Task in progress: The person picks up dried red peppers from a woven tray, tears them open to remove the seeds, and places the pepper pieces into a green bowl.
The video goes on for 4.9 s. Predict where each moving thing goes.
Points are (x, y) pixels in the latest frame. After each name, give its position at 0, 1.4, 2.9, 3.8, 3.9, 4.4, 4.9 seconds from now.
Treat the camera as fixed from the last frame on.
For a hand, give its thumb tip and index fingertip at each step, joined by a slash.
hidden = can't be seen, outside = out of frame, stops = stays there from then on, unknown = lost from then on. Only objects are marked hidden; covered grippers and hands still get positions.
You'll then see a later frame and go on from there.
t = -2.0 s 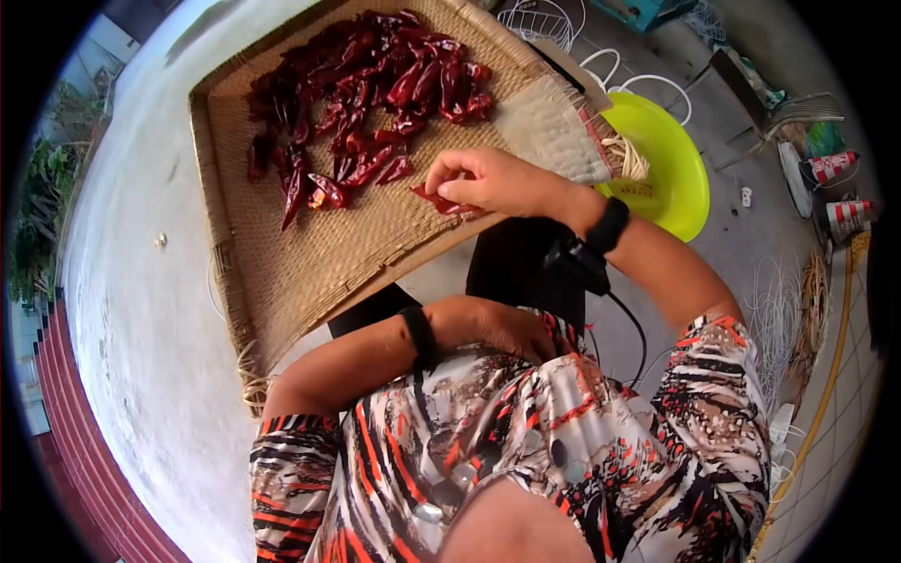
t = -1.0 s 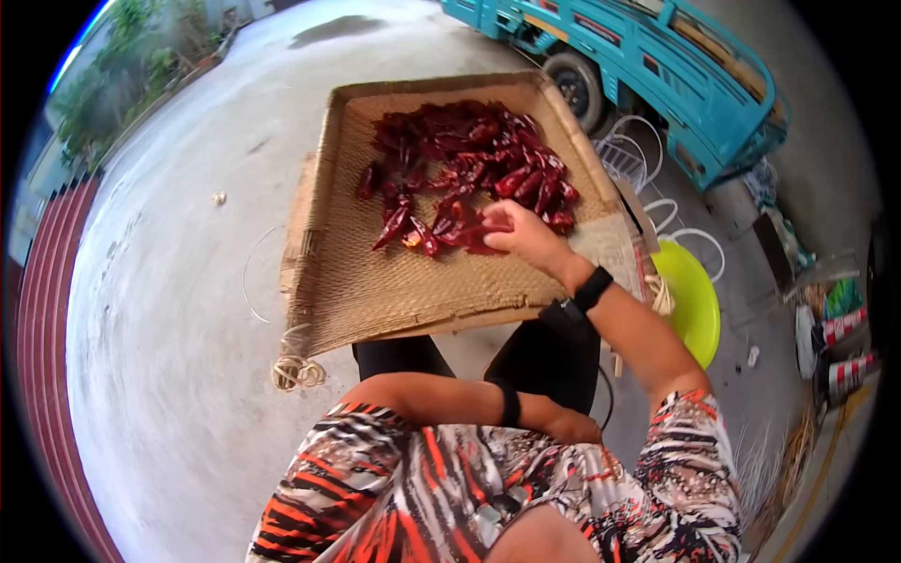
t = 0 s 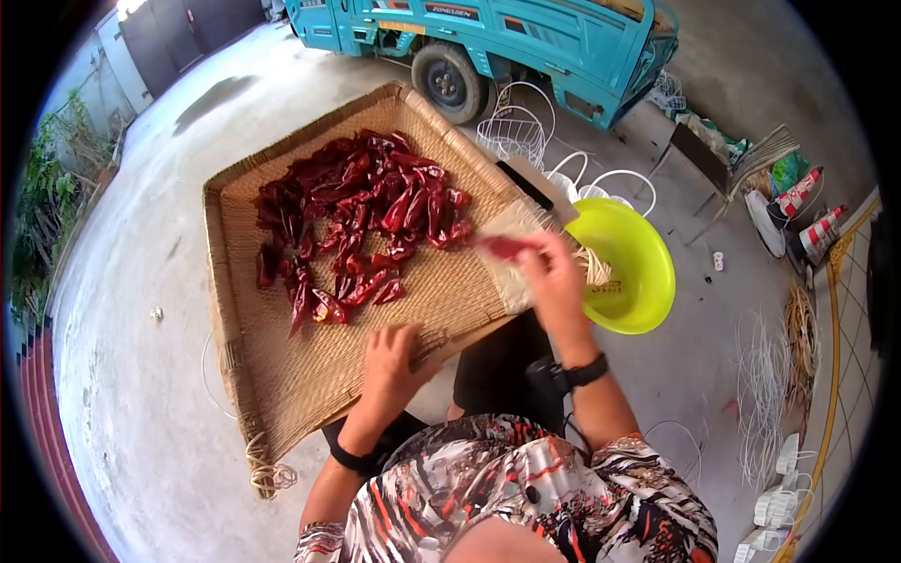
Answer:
black phone: (525, 184) (525, 184) (525, 184) (525, 184) (525, 184) (508, 167) hidden
left hand: (432, 366)/(418, 325) (399, 378)/(423, 345) (256, 362)/(208, 339) (226, 379)/(217, 374) stops
right hand: (525, 254)/(525, 243) (561, 332)/(556, 333) (553, 242)/(560, 255) (561, 196)/(551, 206) (555, 203)/(547, 206) (518, 187)/(530, 160) (507, 189)/(501, 185)

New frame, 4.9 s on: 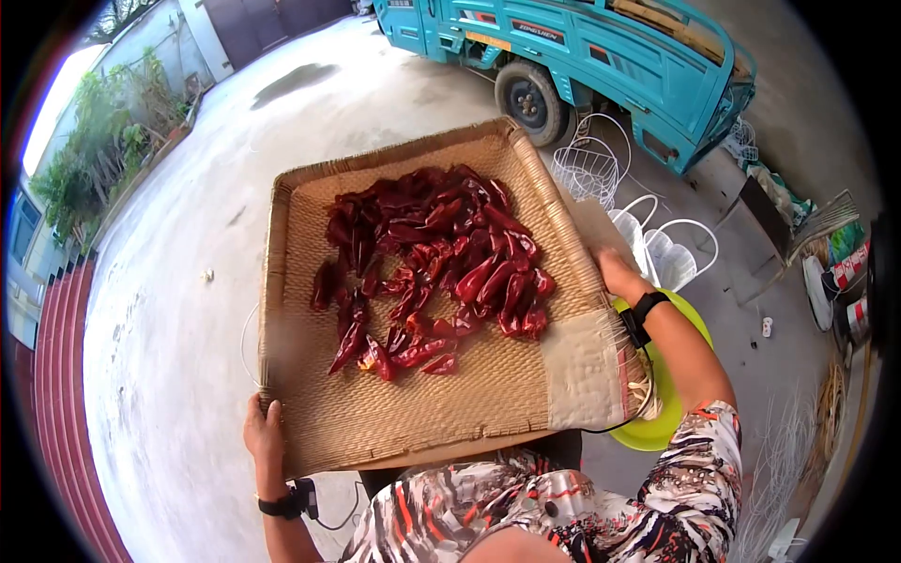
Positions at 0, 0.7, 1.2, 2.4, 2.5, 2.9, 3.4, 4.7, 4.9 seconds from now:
dried red pepper: (348, 345) (348, 345) (348, 345) (358, 344) (364, 337) (428, 347) (596, 360) hidden hidden
long dried red pepper: (424, 352) (424, 352) (424, 352) (424, 352) (424, 352) (424, 352) (424, 352) (396, 389) (385, 397)
left hand: (272, 406)/(261, 395) (282, 417)/(267, 410) (300, 458)/(277, 421) (352, 371)/(346, 362) (362, 351)/(353, 344) (431, 369)/(430, 364) (327, 521)/(317, 467) (398, 428)/(373, 402) (351, 489)/(332, 464)
right hand: (585, 262)/(579, 254) (593, 290)/(598, 297) (604, 263)/(600, 269) (452, 381)/(453, 362) (436, 404)/(435, 387) (438, 343)/(427, 332) (619, 351)/(618, 340) (395, 411)/(383, 395) (396, 424)/(383, 408)

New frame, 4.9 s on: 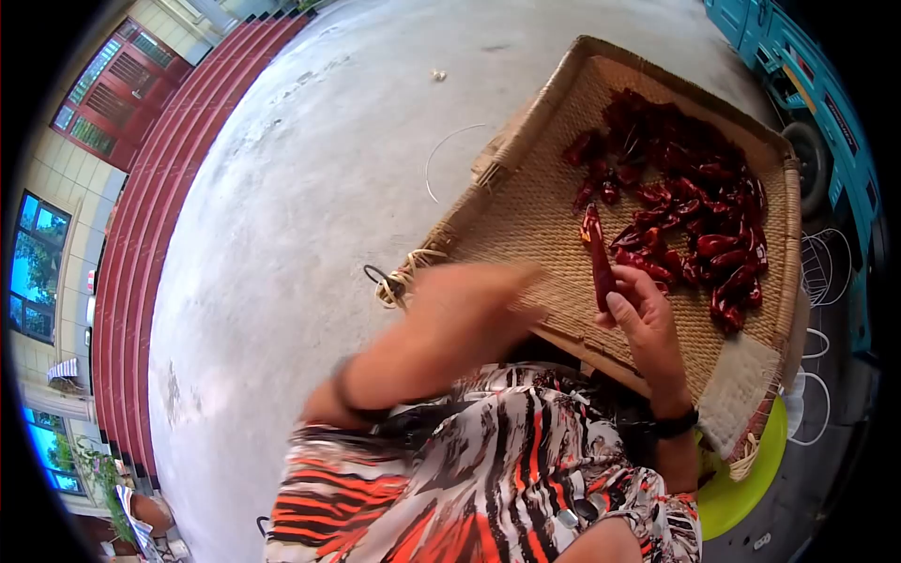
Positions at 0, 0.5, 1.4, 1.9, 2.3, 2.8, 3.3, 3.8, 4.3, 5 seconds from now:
long dried red pepper: (601, 267) (663, 281) (714, 478) stops
small dried red pepper: hidden hidden (660, 292) (687, 326) (688, 355) hidden hidden hidden hidden hidden
dried red pepper: hidden hidden hidden (683, 265) (683, 265) (683, 265) (685, 270) (712, 311) (779, 395) hidden
red pepper with yellow end: (590, 225) (590, 225) (590, 225) (590, 225) (590, 225) (590, 225) (590, 225) (590, 225) (599, 229) (683, 325)
left hand: (531, 317)/(536, 277) (447, 422)/(473, 366) (654, 301)/(658, 280) (687, 335)/(689, 326) (662, 329)/(660, 322) (633, 278)/(641, 255) (631, 267)/(634, 254) (663, 308)/(665, 310) (597, 252)/(599, 230) (669, 315)/(672, 315)
right hand: (612, 296)/(606, 273) (666, 326)/(676, 300) (766, 473)/(779, 470) (691, 329)/(700, 319) (703, 356)/(703, 349) (767, 463)/(775, 464) (759, 400)/(769, 390) (683, 338)/(697, 319) (768, 421)/(778, 417) (736, 396)/(750, 383)

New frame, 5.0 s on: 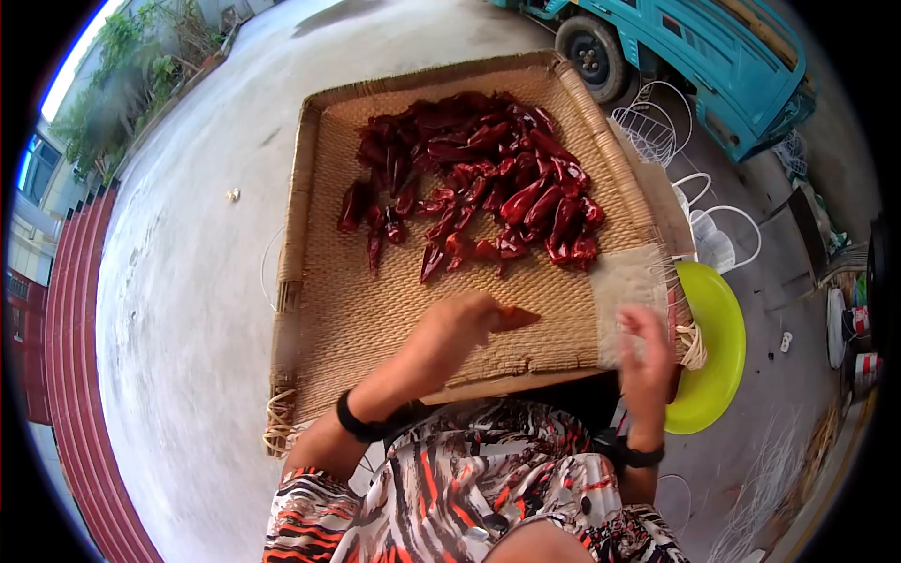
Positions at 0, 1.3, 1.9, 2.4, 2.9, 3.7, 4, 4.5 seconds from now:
dried red pepper: (432, 260) (519, 290) (695, 321) hidden hidden hidden hidden hidden
dried red pepper: hidden hidden hidden (486, 256) (515, 313) (528, 320) (602, 291) hidden
left hand: (493, 319)/(499, 315) (508, 304)/(500, 278) (487, 277)/(491, 250) (472, 264)/(474, 246) (514, 303)/(516, 299) (522, 337)/(526, 327) (474, 283)/(476, 261) (379, 252)/(361, 225)
right hand: (621, 331)/(630, 307) (584, 318)/(591, 289) (702, 325)/(708, 317) (688, 329)/(699, 313) (541, 309)/(544, 288) (546, 311)/(537, 301) (628, 298)/(629, 290) (725, 345)/(738, 339)

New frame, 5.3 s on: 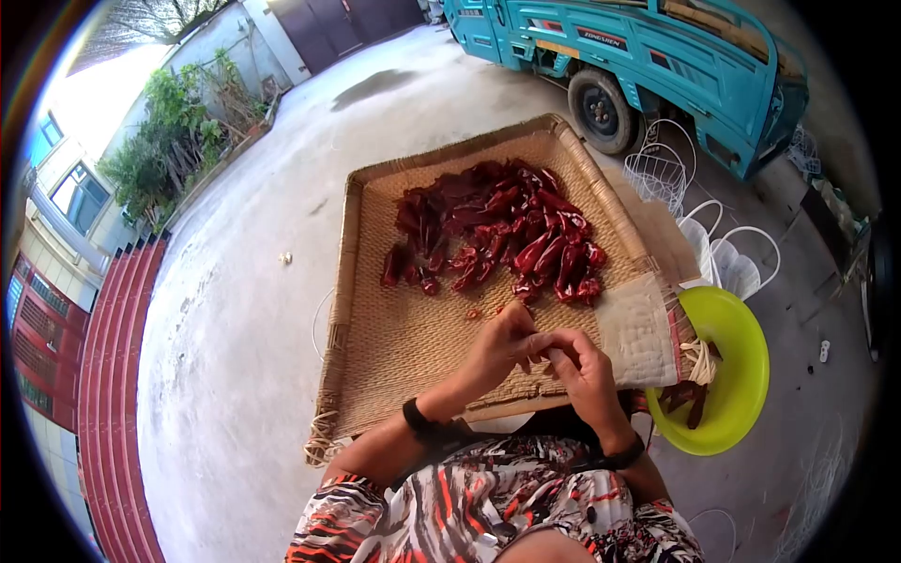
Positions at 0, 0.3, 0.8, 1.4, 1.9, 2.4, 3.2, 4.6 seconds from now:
thin dried red pepper: (538, 345) (583, 332) (728, 352) hidden hidden hidden hidden hidden
wide dark red pepper: (394, 265) (394, 265) (391, 266) (534, 309) (570, 337) (737, 344) hidden hidden
dried red pepper: hidden hidden hidden (388, 262) (388, 262) (400, 262) (489, 296) (514, 325)
left hand: (548, 335)/(533, 333) (511, 321)/(506, 325) (399, 282)/(381, 270) (510, 320)/(509, 310) (518, 324)/(527, 326) (415, 284)/(413, 268) (496, 306)/(496, 292) (545, 342)/(539, 333)
right hand: (550, 352)/(550, 336) (593, 337)/(589, 329) (736, 357)/(743, 348) (570, 323)/(580, 294) (590, 331)/(584, 324) (743, 355)/(752, 345) (560, 318)/(570, 289) (570, 332)/(567, 315)

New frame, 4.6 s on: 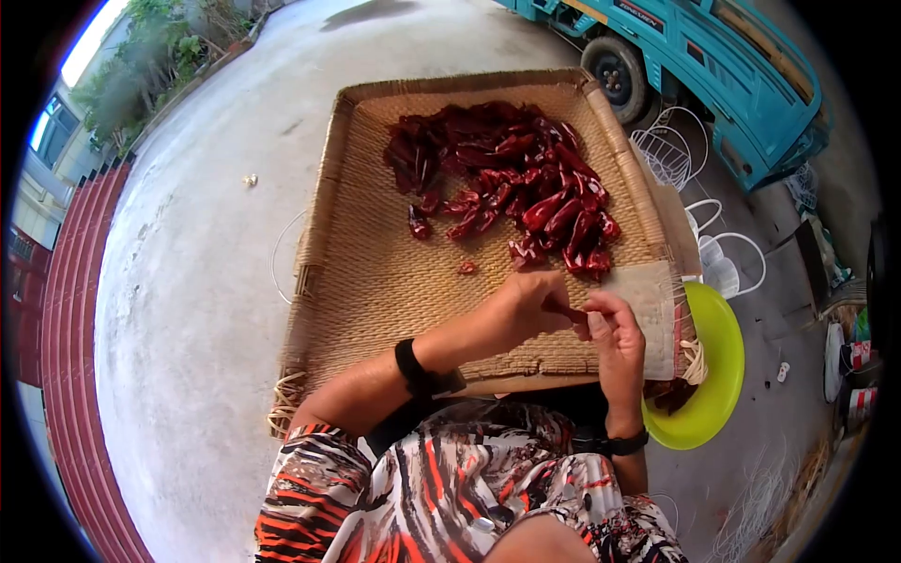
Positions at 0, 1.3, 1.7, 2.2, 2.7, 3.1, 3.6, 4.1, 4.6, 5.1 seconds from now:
pile of dried red peppers: (504, 176) (504, 176) (494, 178) (498, 230) (488, 253) (481, 266) (480, 270) (487, 270) (509, 257) (520, 263)
left hand: (567, 321)/(561, 310) (437, 132)/(414, 117) (446, 116)/(428, 114) (469, 180)/(448, 167) (430, 162)/(412, 141) (447, 169)/(429, 139) (430, 179)/(424, 158) (463, 195)/(467, 214) (499, 302)/(508, 275) (504, 285)/(511, 270)
right hand: (595, 315)/(591, 294) (552, 176)/(549, 147) (505, 105)/(521, 102) (486, 181)/(495, 166) (490, 134)/(502, 123) (433, 158)/(439, 134) (429, 159)/(427, 144) (488, 202)/(493, 189) (581, 273)/(574, 248) (591, 296)/(583, 282)

